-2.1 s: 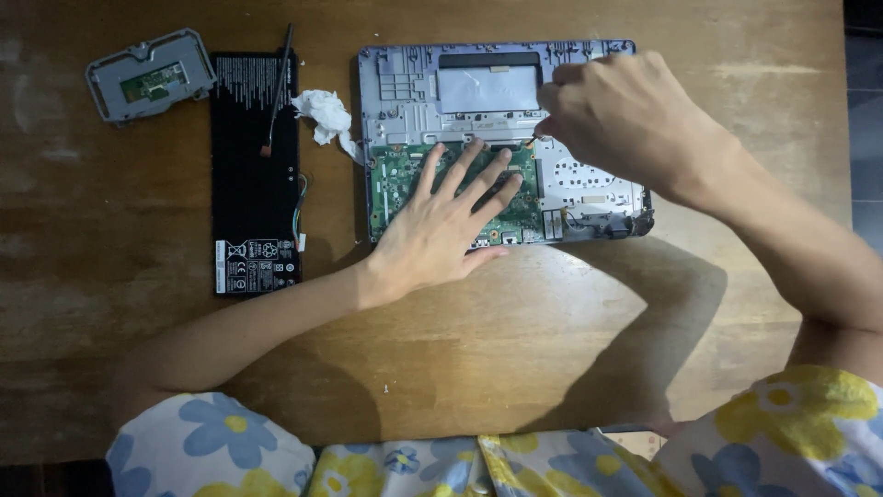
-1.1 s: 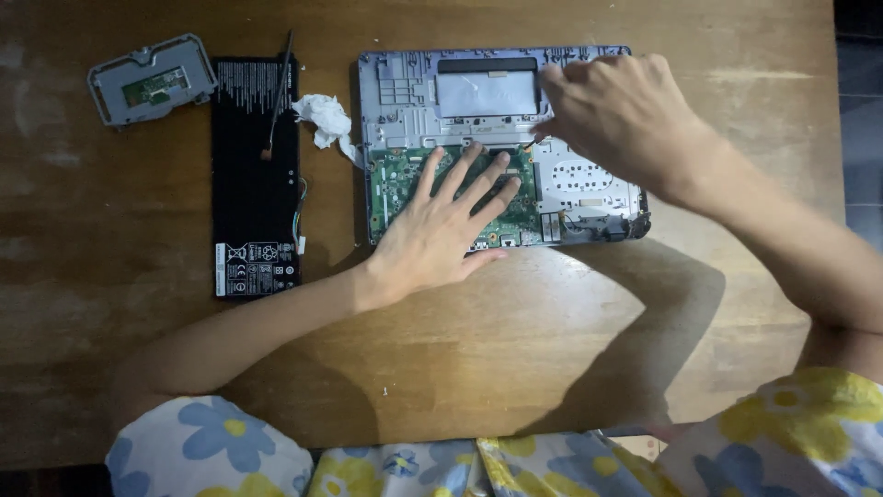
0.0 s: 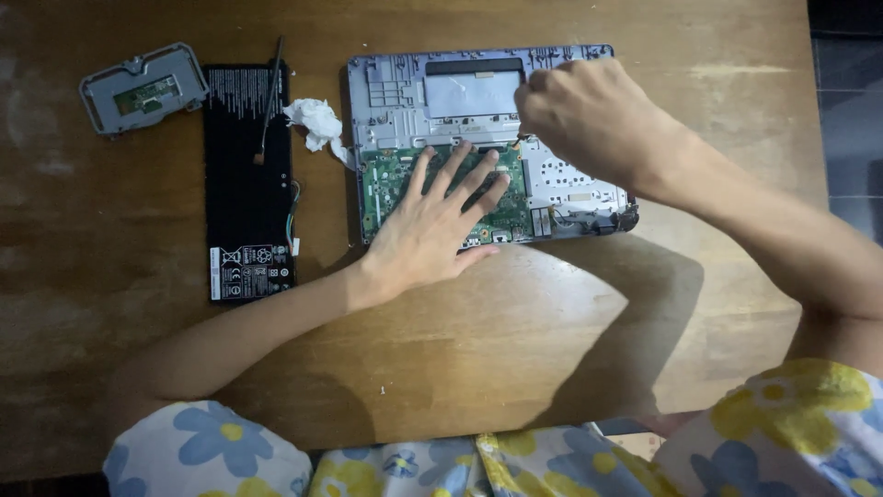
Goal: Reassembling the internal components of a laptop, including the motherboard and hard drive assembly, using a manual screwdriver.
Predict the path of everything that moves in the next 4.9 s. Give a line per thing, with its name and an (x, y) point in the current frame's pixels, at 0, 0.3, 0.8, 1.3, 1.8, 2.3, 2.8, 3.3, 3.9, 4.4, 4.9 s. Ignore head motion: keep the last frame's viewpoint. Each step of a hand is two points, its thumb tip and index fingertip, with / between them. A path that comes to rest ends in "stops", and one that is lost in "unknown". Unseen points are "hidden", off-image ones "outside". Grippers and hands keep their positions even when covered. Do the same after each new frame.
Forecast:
red-handled screwdriver: (523, 135) (524, 135) (524, 135) (525, 134) (527, 132) (540, 123) (531, 136) (534, 129) (538, 117) (537, 122) (531, 125)
right hand: (547, 84)/(559, 113) (530, 132)/(533, 120) (525, 116)/(545, 105) (529, 114)/(553, 102) (528, 114)/(557, 106) (540, 132)/(542, 99) (540, 139)/(545, 128) (530, 133)/(547, 123) (549, 119)/(546, 98) (541, 107)/(567, 108) (533, 119)/(542, 112)

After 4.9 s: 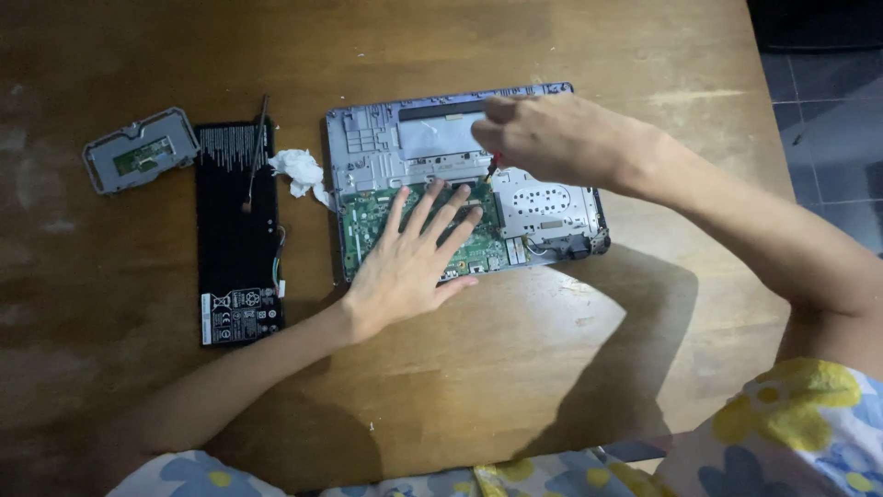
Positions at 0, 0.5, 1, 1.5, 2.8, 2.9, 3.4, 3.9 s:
red-handled screwdriver: (497, 162) (492, 167) (500, 162) (494, 168) (514, 171) (505, 176) (495, 168) (484, 160)
left hand: (482, 280)/(480, 207) (482, 281)/(480, 206) (481, 283)/(482, 205) (481, 282)/(480, 206) (444, 204)/(448, 172) (448, 198)/(453, 168) (453, 171)/(454, 170) (449, 164)/(448, 163)
right hand: (498, 156)/(506, 149) (487, 167)/(515, 150) (498, 153)/(503, 140) (503, 151)/(504, 155) (510, 148)/(525, 185) (504, 152)/(517, 188) (489, 141)/(507, 175) (479, 140)/(505, 166)

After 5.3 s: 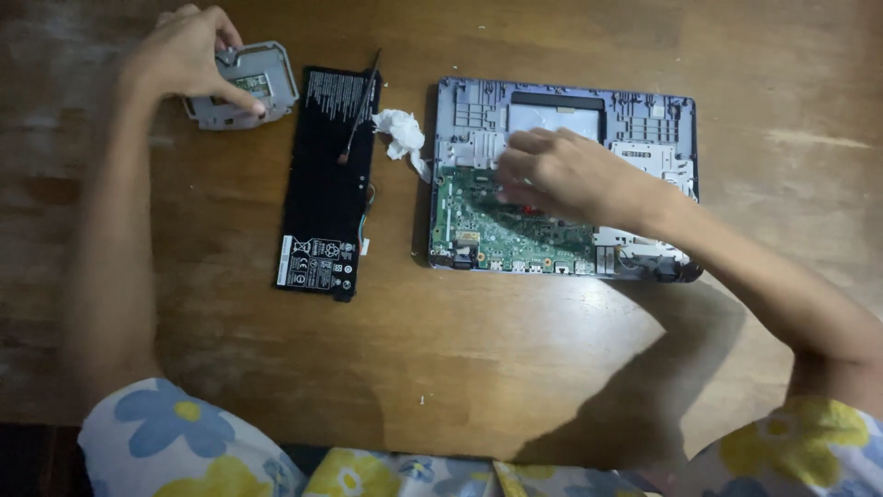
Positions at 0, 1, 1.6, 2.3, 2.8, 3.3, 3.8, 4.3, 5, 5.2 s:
red-handled screwdriver: (530, 211) (582, 203) stops
grey touchpad assembly with green circuit board: (241, 88) (469, 106) (556, 143) (540, 148) (530, 155) (535, 155) (536, 154) (534, 156) (539, 158) (541, 158)
thin black-handled brush: (362, 106) (560, 134) (624, 143) (586, 144) (580, 170) (576, 187) (586, 192) (606, 175) (628, 132) (607, 120)
left hand: (256, 116)/(233, 50) (433, 73)/(458, 73) (503, 110)/(522, 117) (478, 126)/(492, 115) (473, 137)/(487, 125) (482, 142)/(493, 126) (487, 142)/(496, 124) (485, 145)/(493, 126) (491, 148)/(493, 138) (495, 147)/(498, 138)
right hand: (500, 195)/(515, 187) (594, 132)/(585, 132) (631, 144)/(625, 149) (588, 143)/(578, 147) (581, 164)/(570, 173) (573, 189)/(566, 195) (580, 195)/(577, 201) (605, 174)/(605, 182) (626, 136)/(620, 141) (611, 126)/(599, 133)

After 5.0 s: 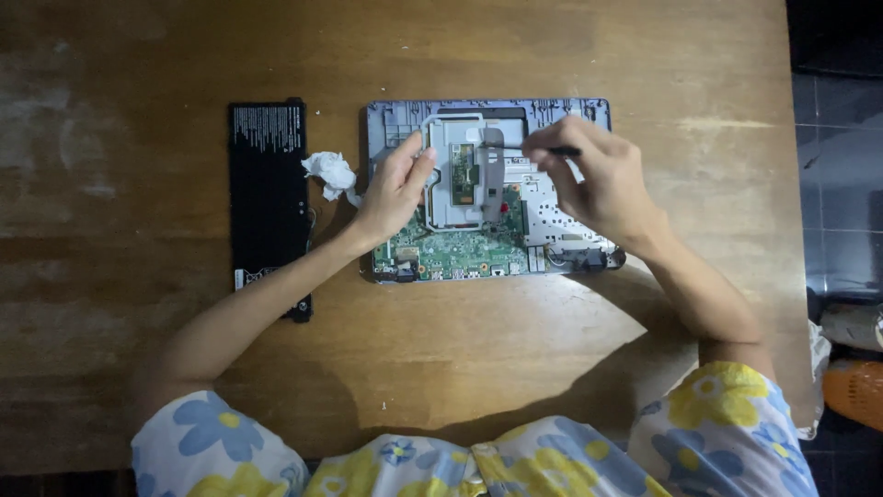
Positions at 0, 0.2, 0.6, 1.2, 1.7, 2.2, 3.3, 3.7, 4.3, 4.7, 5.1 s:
thin black-handled brush: (527, 149) (506, 141) (501, 140) (499, 130) (495, 132) (488, 160) (502, 145) (501, 150) (507, 128) (516, 124) (536, 123)
right hand: (531, 150)/(528, 154) (515, 143)/(507, 150) (500, 136)/(499, 144) (481, 130)/(484, 143) (479, 135)/(482, 147) (466, 171)/(474, 181) (487, 152)/(490, 164) (483, 164)/(489, 180) (509, 126)/(509, 126) (513, 114)/(513, 121) (526, 120)/(526, 131)

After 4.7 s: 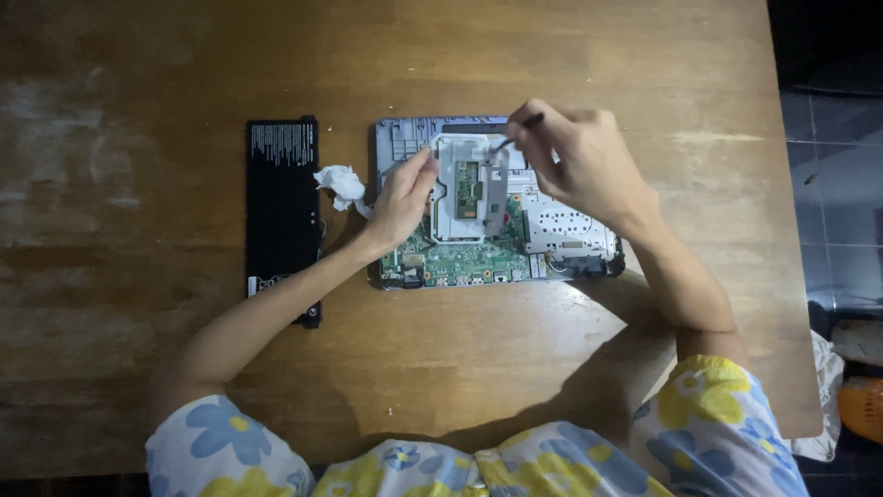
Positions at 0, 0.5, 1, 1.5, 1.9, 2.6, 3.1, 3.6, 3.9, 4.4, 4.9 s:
red-handled screwdriver: (506, 218) (506, 218) (506, 218) (506, 218) (506, 218) (506, 218) (441, 200) (371, 181) (339, 180) (353, 151) (364, 129)
grey touchpad assembly with green circuit board: (468, 188) (465, 184) (465, 183) (466, 182) (465, 184) (440, 155) (415, 128) (352, 86) (293, 93) (241, 85) (323, 123)
thin black-handled brush: (513, 137) (531, 135) (505, 158) (506, 156) (501, 191) (582, 117) (537, 130) (403, 152) (368, 169) (378, 92) (470, 120)
left hand: (434, 165)/(430, 154) (432, 161)/(442, 155) (430, 165)/(425, 154) (428, 165)/(429, 151) (429, 166)/(427, 153) (402, 135)/(427, 136) (386, 132)/(403, 126) (331, 102)/(358, 108) (281, 94)/(301, 66) (221, 81)/(234, 55) (307, 109)/(327, 104)
right hand: (510, 127)/(511, 134) (521, 132)/(522, 142) (489, 163)/(493, 175) (500, 162)/(497, 174) (495, 193)/(501, 209) (572, 109)/(552, 115) (530, 129)/(512, 154) (371, 203)/(372, 170) (350, 189)/(345, 182) (341, 145)/(340, 146) (450, 93)/(453, 108)

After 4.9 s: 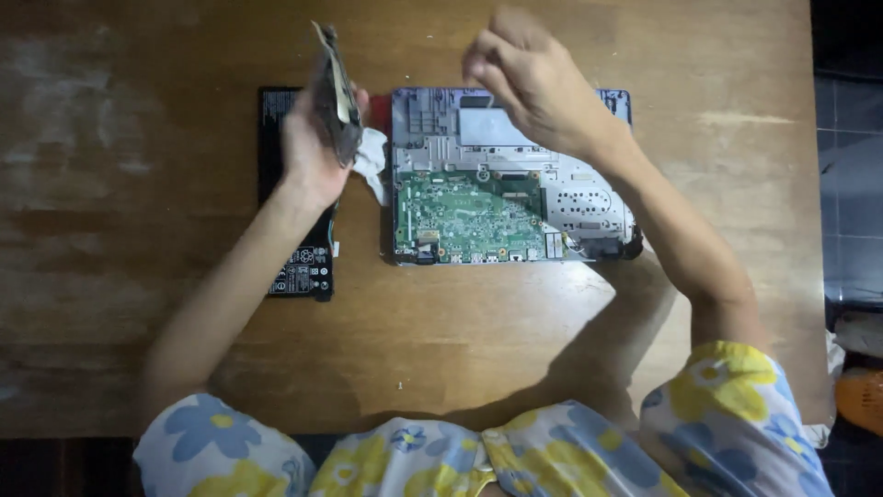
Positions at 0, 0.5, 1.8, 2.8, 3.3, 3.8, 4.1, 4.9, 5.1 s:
grey touchpad assembly with green circuit board: (338, 94) (385, 135) (391, 155) stops
thin black-handled brush: (494, 94) (512, 88) (531, 64) (540, 22) (509, 105) (508, 102) (525, 91) (545, 81) (534, 85)
left hand: (322, 78)/(343, 74) (372, 111)/(397, 111) (388, 138)/(402, 131) (386, 137)/(406, 126) stops
right hand: (476, 64)/(477, 80) (502, 86)/(487, 106) (527, 56)/(519, 72) (555, 37)/(529, 30) (508, 94)/(497, 120) (501, 95)/(501, 114) (513, 98)/(528, 121) (534, 81)/(564, 110) (526, 95)/(541, 119)

